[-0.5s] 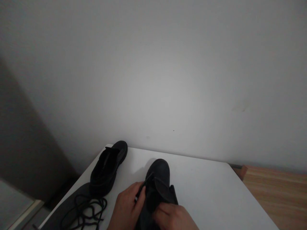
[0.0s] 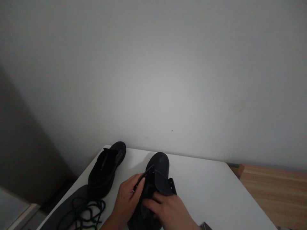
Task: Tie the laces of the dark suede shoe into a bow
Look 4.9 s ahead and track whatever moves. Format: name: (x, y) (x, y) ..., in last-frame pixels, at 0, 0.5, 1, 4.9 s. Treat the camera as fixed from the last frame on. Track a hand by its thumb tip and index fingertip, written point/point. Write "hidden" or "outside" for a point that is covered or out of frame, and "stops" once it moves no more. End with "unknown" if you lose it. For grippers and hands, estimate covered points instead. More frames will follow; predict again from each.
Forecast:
dark suede shoe: (153, 190) (155, 190) (154, 190) (159, 199)
right hand: (151, 214)/(142, 206) (152, 220)/(143, 209) (152, 219)/(147, 205) (167, 200)/(166, 188)

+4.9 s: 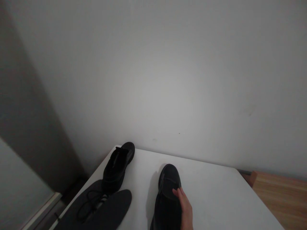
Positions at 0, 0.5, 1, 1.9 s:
dark suede shoe: (167, 199) (164, 195) (160, 189) (135, 171)

